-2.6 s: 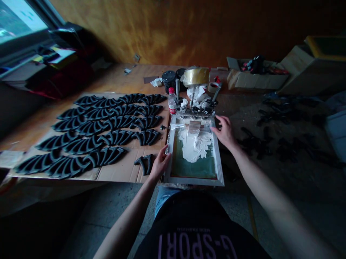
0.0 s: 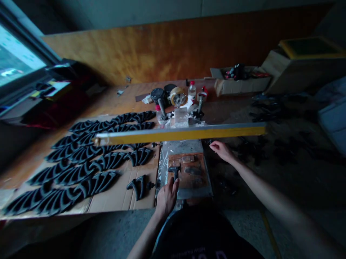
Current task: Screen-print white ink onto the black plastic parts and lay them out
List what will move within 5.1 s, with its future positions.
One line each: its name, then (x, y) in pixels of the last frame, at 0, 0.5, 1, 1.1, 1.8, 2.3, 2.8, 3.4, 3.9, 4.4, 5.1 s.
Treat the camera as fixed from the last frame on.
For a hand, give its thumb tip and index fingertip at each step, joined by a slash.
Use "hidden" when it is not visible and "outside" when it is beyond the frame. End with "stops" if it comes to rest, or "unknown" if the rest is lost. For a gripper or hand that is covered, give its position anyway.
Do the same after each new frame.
aluminium screen-printing frame: (181, 131) (181, 131) (181, 131) (181, 131) (181, 131) (181, 131) (181, 131) (181, 131) (181, 131) (185, 167) (187, 164)
ink-covered squeegee: (181, 118) (181, 118) (181, 118) (181, 118) (181, 118) (181, 118) (181, 118) (181, 118) (181, 118) (181, 118) (185, 165)
crumpled white tissue: hidden hidden hidden (196, 155) (178, 178) (176, 176) (207, 149) (211, 122) stops
black plastic part: (175, 171) (177, 173) (178, 175) (176, 181) (169, 195) (169, 192) (173, 185) (215, 153) (188, 168) hidden hidden
left hand: (176, 184)/(177, 181) (180, 186)/(180, 183) (181, 184)/(175, 184) (179, 189)/(174, 188) (177, 194)/(174, 194) (177, 194)/(174, 194) (176, 195)/(173, 194) (221, 163)/(218, 155) (147, 155)/(149, 149) (141, 165)/(152, 164) (161, 174)/(160, 167)
right hand: (211, 147)/(210, 148) (205, 128)/(201, 124) (203, 148)/(202, 145) (198, 157)/(196, 153) (174, 182)/(176, 182) (172, 179)/(175, 178) (201, 150)/(203, 149) (228, 142)/(227, 138) (190, 166)/(196, 165) (210, 149)/(208, 145) (190, 168)/(188, 171)

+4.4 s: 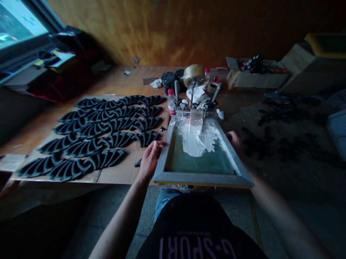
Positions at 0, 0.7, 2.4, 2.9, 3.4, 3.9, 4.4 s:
aluminium screen-printing frame: (199, 150) (194, 151) (206, 103) (213, 103) (194, 150) (195, 150) (199, 148)
ink-covered squeegee: (196, 120) (198, 148) hidden hidden (194, 130) (194, 150) (196, 122)
black plastic part: hidden hidden (248, 145) (193, 151) hidden hidden hidden
left hand: (157, 142)/(166, 144) (170, 156)/(168, 151) (143, 172)/(144, 174) (144, 111)/(160, 113) (171, 157)/(168, 149) (170, 157)/(169, 152) (159, 143)/(167, 143)
right hand: (221, 137)/(219, 133) (199, 153)/(197, 155) (249, 147)/(243, 145) (196, 153)/(191, 152) (197, 134)/(197, 126) (201, 153)/(197, 155) (210, 117)/(210, 108)

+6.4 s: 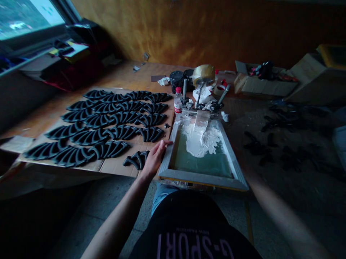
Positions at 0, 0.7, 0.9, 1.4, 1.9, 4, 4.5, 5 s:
aluminium screen-printing frame: (201, 149) (195, 150) (195, 149) (195, 151) (221, 111) (216, 109) stops
ink-covered squeegee: (202, 121) (196, 136) (200, 158) (196, 139) (207, 97) stops
left hand: (164, 142)/(171, 143) (172, 156)/(170, 150) (171, 155)/(170, 150) (172, 154)/(170, 148) (155, 101)/(173, 105) (153, 155)/(151, 163) (171, 143)/(169, 148) (168, 147)/(165, 152)
right hand: (222, 145)/(217, 147) (198, 141)/(197, 140) (204, 156)/(198, 159) (196, 144)/(193, 138) (220, 133)/(220, 136) (227, 148)/(226, 147) (228, 144)/(225, 143) (259, 151)/(256, 147)

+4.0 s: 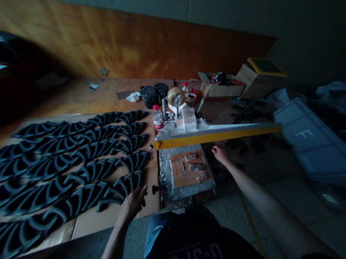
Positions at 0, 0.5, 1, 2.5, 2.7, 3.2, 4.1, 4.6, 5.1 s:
aluminium screen-printing frame: (203, 133) (203, 133) (203, 133) (203, 133) (210, 127) (208, 127) (188, 162) (188, 162) (194, 145)
ink-covered squeegee: (189, 117) (189, 117) (189, 117) (189, 117) (189, 117) (189, 117) (191, 154) (197, 172) (186, 117)
black plastic part: hidden hidden (232, 140) (200, 154) (192, 163) (188, 166) hidden hidden (191, 164)
left hand: (148, 187)/(147, 196) (167, 170)/(166, 174) (165, 175)/(161, 179) (162, 153)/(161, 154) (153, 137)/(160, 139) (156, 140)/(165, 141) (170, 178)/(165, 171) (171, 178)/(165, 172) unknown
right hand: (214, 151)/(213, 149) (214, 147)/(211, 146) (237, 145)/(234, 142) (203, 155)/(198, 150) (183, 172)/(179, 162) (189, 170)/(182, 166) (192, 156)/(190, 157) (196, 169)/(193, 171) (210, 132)/(209, 134)

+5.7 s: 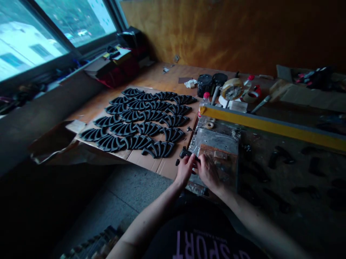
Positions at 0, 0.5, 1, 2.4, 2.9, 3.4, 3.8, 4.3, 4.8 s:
left hand: (193, 155)/(195, 162) (159, 133)/(160, 140) (159, 133)/(159, 140) unknown
right hand: (197, 160)/(197, 161) (174, 149)/(172, 146) (159, 160)/(156, 153) (173, 146)/(171, 141) (180, 139)/(184, 136) (180, 140)/(183, 137) (179, 140)/(183, 138) stops

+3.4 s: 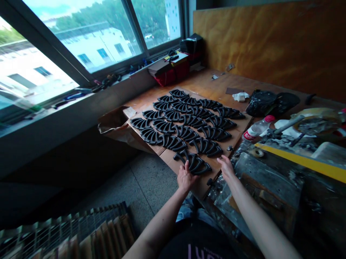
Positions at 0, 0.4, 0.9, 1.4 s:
left hand: (198, 177)/(187, 162) (189, 167)/(182, 156) (165, 143)/(166, 142) (166, 143)/(166, 141)

